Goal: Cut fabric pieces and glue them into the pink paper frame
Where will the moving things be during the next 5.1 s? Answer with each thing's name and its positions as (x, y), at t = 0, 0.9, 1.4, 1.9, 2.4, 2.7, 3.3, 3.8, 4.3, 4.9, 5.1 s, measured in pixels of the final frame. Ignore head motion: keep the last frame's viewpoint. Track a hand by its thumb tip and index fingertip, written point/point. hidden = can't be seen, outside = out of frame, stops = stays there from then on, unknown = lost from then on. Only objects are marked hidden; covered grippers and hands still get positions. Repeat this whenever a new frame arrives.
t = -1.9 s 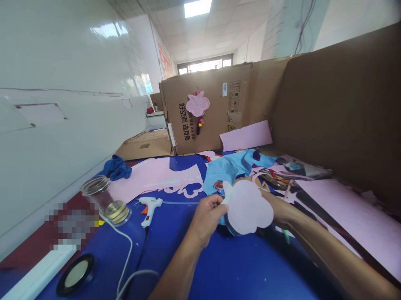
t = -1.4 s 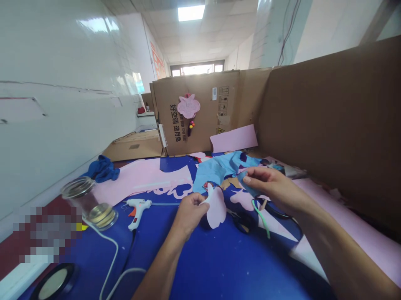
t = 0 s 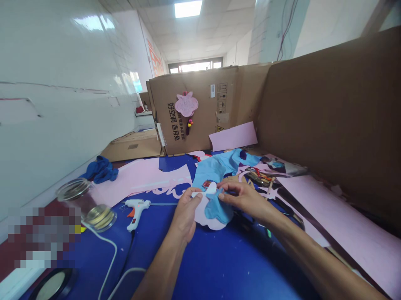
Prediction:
small blue patterned fabric piece: (217, 208) (215, 212) (213, 205) (212, 199) (214, 202) (214, 202) (216, 205) (215, 207) (216, 205) stops
left hand: (207, 192)/(200, 193) (209, 192)/(208, 194) (204, 193)/(202, 192) (207, 196)/(200, 191) (213, 197)/(206, 190) (212, 202)/(206, 190) (213, 203)/(208, 192) (213, 201)/(208, 194) (214, 199)/(210, 196) (212, 196)/(209, 197) (212, 195)/(209, 197)
right hand: (216, 195)/(220, 198) (213, 200)/(221, 203) (220, 192)/(217, 193) (223, 192)/(214, 184) (220, 188)/(226, 196) (219, 190)/(225, 194) (217, 194)/(223, 196) (216, 195)/(222, 198) stops

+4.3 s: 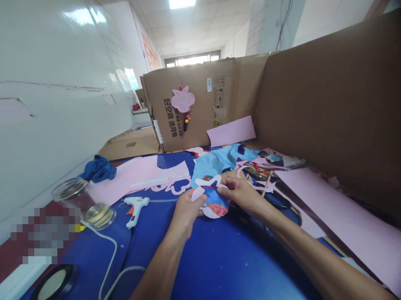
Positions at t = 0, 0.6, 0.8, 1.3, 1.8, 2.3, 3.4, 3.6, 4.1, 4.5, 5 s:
left hand: (212, 195)/(208, 192) (210, 192)/(207, 192) (209, 191)/(207, 193) (210, 191)/(208, 192) (209, 189)/(207, 195) (212, 192)/(208, 193) (212, 193)/(208, 194) (212, 192)/(209, 194) (203, 184)/(204, 190) (211, 192)/(208, 193) (209, 191)/(207, 190)

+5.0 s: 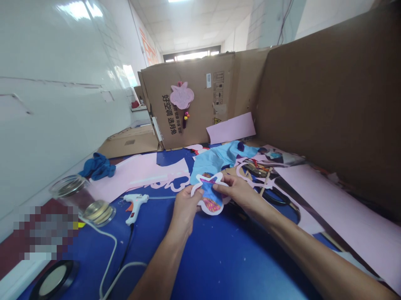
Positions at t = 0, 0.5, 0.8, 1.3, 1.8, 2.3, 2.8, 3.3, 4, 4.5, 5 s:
pink flower-shaped paper cutout with rim: (210, 196) (210, 196) (210, 197) (209, 199) (209, 199) (210, 198) (210, 199) (210, 197) (223, 206) (222, 212) (221, 207)
small blue patterned fabric piece: (211, 197) (212, 196) (213, 198) (211, 201) (210, 200) (211, 199) (211, 199) (211, 197) (223, 205) (222, 209) (222, 205)
left hand: (208, 188)/(206, 187) (209, 187)/(206, 187) (210, 189)/(206, 191) (210, 190)/(206, 193) (208, 188)/(205, 191) (206, 185)/(204, 192) (209, 188)/(206, 191) (207, 187)/(205, 189) (214, 199)/(215, 202) stops
right hand: (212, 187)/(213, 187) (212, 186)/(212, 187) (212, 186)/(214, 188) (210, 189)/(214, 190) (210, 191)/(214, 190) (211, 190)/(216, 190) (210, 187)/(216, 190) (211, 186)/(219, 188) (186, 171)/(182, 167) (177, 178)/(178, 175) (176, 166)/(179, 164)

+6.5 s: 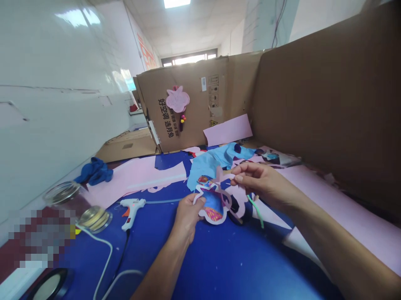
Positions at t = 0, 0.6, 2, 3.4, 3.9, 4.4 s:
pink paper outline frame: (228, 194) (211, 198) (213, 197) (210, 196) (212, 194) (223, 177)
left hand: (209, 196)/(205, 199) (208, 195)/(203, 197) (209, 194)/(206, 194) (207, 191)/(206, 194) (203, 189)/(204, 194) (203, 189)/(203, 195)
right hand: (233, 177)/(233, 176) (219, 184)/(223, 185) (221, 186)/(224, 181) (219, 184)/(223, 186) (222, 178)/(227, 183) (232, 170)/(238, 173)

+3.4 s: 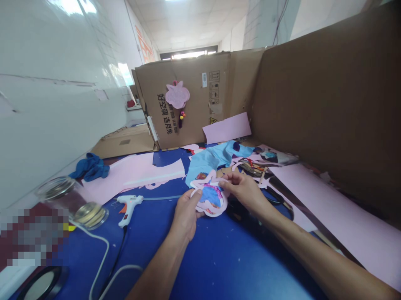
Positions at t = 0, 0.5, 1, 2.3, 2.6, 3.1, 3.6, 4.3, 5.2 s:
pink paper outline frame: (209, 193) (211, 191) (223, 174) (209, 195) (208, 195) (208, 194) (209, 195) (211, 199) (212, 201)
left hand: (206, 188)/(205, 191) (202, 186)/(202, 191) (202, 186)/(202, 192) (194, 181)/(204, 184) (210, 193)/(205, 190) (208, 193)/(204, 191) (206, 189)/(205, 191) (205, 187)/(205, 190) (204, 186)/(204, 193)
right hand: (218, 181)/(222, 184) (221, 176)/(226, 181) (232, 167)/(237, 170) (217, 186)/(223, 184) (216, 185)/(223, 186) (215, 186)/(219, 181) (214, 188)/(217, 184) (212, 192)/(213, 184) (212, 196)/(210, 186)

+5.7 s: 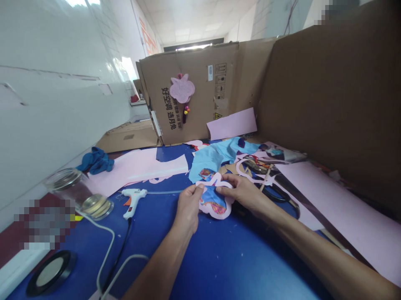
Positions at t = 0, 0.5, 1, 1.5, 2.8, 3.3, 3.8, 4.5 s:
left hand: (207, 181)/(207, 190) (212, 185)/(211, 192) (211, 185)/(211, 193) (211, 185)/(211, 194) (215, 186)/(214, 189) (213, 186)/(211, 191) stops
right hand: (215, 189)/(213, 183) (217, 179)/(224, 187) (217, 180)/(222, 187) (217, 179)/(224, 189) (216, 181)/(223, 188) (217, 180)/(223, 190) (214, 194)/(214, 188) (215, 196)/(213, 188)

